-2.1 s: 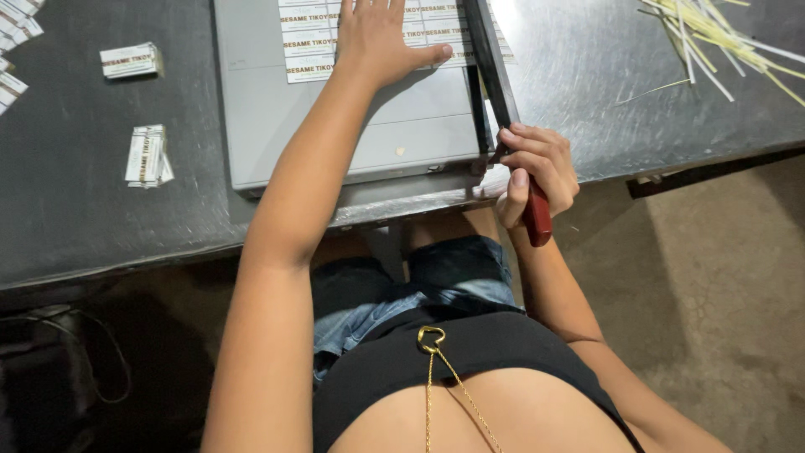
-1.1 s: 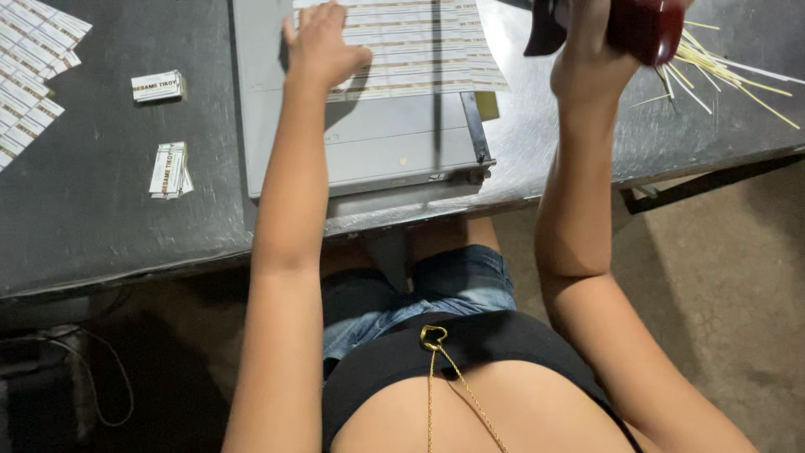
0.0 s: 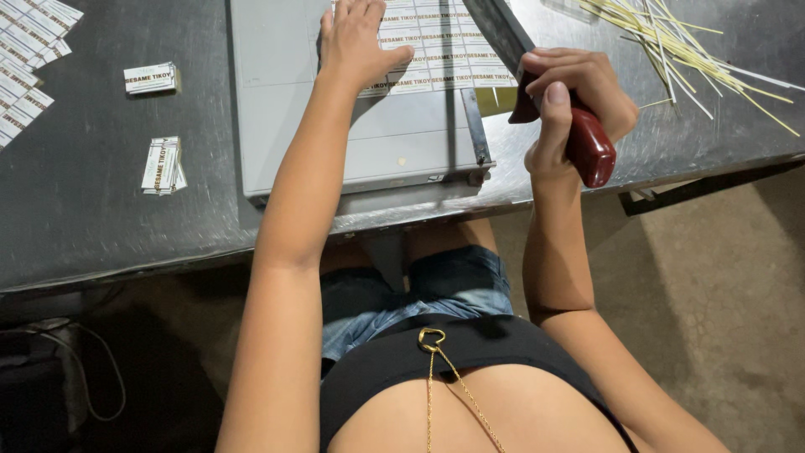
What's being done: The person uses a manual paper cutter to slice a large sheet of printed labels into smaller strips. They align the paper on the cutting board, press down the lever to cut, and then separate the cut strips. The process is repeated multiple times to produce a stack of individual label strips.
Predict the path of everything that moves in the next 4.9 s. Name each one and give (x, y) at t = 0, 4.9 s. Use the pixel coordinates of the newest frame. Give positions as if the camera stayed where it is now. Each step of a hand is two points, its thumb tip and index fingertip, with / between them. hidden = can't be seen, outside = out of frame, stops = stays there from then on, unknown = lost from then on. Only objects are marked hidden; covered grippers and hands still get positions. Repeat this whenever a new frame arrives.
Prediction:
paper cutter blade arm with red handle: (528, 69) (507, 103)
left hand: (407, 56)/(381, 10) (415, 68)/(386, 26)
right hand: (554, 85)/(532, 88) (522, 140)/(512, 136)

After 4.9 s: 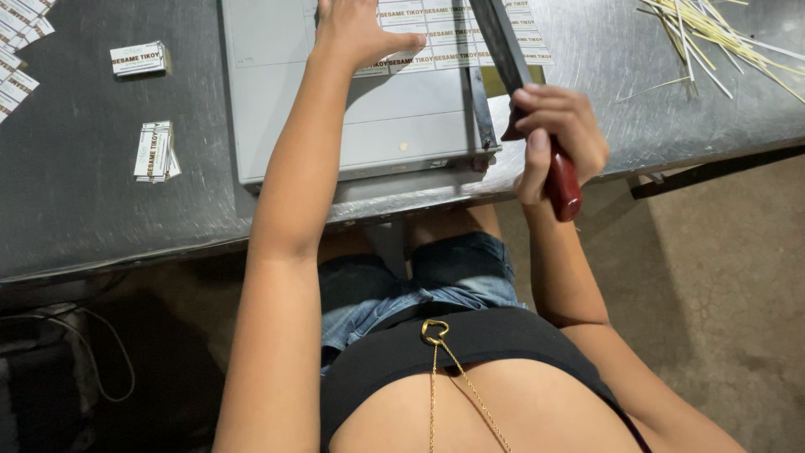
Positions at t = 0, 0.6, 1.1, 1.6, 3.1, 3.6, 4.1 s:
paper cutter blade arm with red handle: (518, 86) (507, 102) (509, 96) (602, 5) (527, 60) stops
printed label sheet: (447, 34) (448, 33) (444, 31) (458, 26) hidden (475, 28) (475, 27)
left hand: (419, 46)/(388, 1) (420, 47)/(389, 6) (420, 48)/outside (398, 35)/outside unknown
right hand: (534, 126)/(523, 122) (520, 159)/(513, 148) (527, 146)/(516, 139) outside (548, 94)/(532, 89) (553, 89)/(537, 83) (549, 95)/(532, 92)

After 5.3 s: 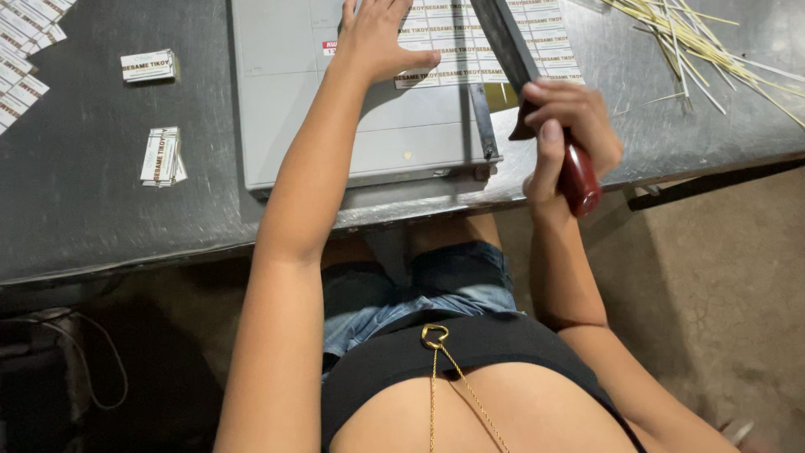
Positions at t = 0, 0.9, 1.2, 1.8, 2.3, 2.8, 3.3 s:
paper cutter blade arm with red handle: (526, 78) (507, 104) (506, 95) (553, 129) stops
printed label sheet: (483, 40) (487, 38) (488, 30) (543, 77) stops
left hand: (434, 64)/outside (436, 63)/outside (438, 64)/outside (480, 133)/(477, 100) (415, 264)/(408, 266) (388, 282)/(379, 284) (362, 256)/(350, 264)
right hand: (547, 122)/(531, 120) (522, 169)/(515, 160) (524, 171)/(517, 162) (458, 165)/(452, 161) (378, 207)/(378, 206) (351, 224)/(354, 221) (429, 182)/(432, 174)

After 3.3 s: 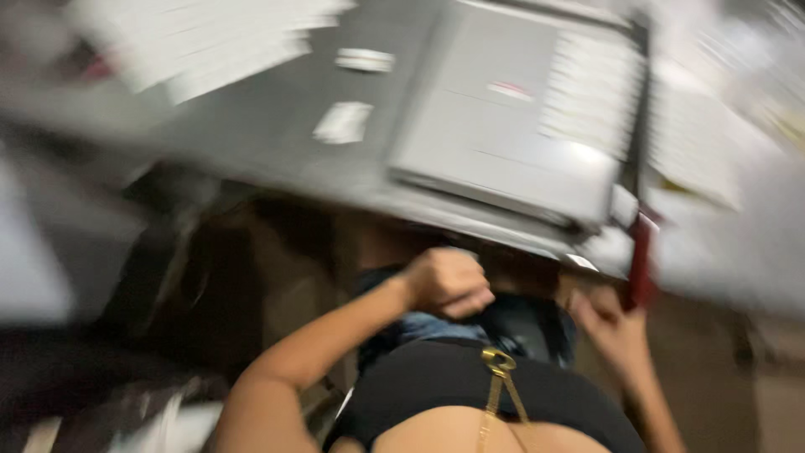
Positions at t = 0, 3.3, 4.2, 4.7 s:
paper cutter blade arm with red handle: (642, 170) (763, 272) (756, 276) (753, 277)
printed label sheet: (635, 116) (768, 258) stops
left hand: (484, 296)/(470, 293) (690, 216)/(707, 170) (692, 217)/(693, 181) (695, 237)/(699, 184)
right hand: (575, 295)/(582, 293) (752, 331)/(744, 328) (746, 333)/(741, 330) (742, 331)/(736, 330)

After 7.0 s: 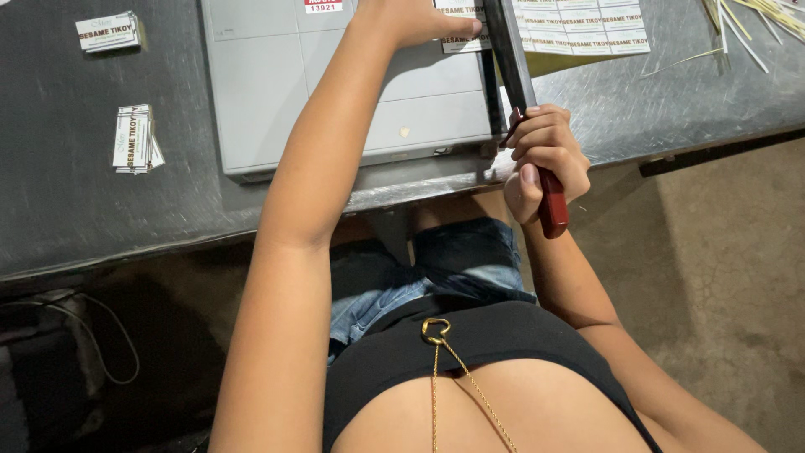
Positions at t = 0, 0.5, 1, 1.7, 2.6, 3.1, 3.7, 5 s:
paper cutter blade arm with red handle: (519, 91) (609, 26) outside hidden outside outside outside (580, 27)
printed label sheet: hidden hidden (510, 11) (425, 76) (413, 39) (414, 22) (430, 19) (435, 28)
right hand: (523, 165)/(523, 162) (613, 17)/(603, 31) outside unknown

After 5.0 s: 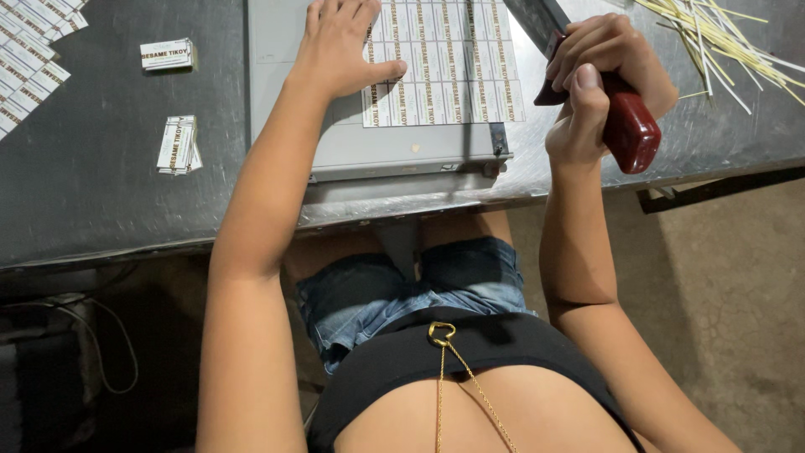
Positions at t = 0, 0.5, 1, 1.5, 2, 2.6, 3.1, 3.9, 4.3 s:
paper cutter blade arm with red handle: (566, 53) (564, 53) (520, 95) (506, 110) (512, 95) (512, 95) (512, 95) outside (592, 11)
printed label sheet: (443, 58) (444, 60) (437, 57) (427, 63) (433, 46) (420, 46) (426, 39) (439, 44) (456, 42)
left hand: (400, 72)/(377, 3) (401, 71)/outside (400, 74)/(377, 2) (401, 74)/(379, 0) (403, 74)/(379, 6) (397, 82)/(371, 14) (384, 77)/(371, 0) (394, 82)/(378, 7) (411, 74)/outside
right hand: (587, 65)/(573, 74) (584, 65)/(572, 75) (523, 163)/(533, 149) (502, 200)/(535, 156) (496, 117)/(504, 67) (478, 21)/outside (543, 159)/(565, 105) (643, 37)/(617, 14) (626, 64)/(610, 60)

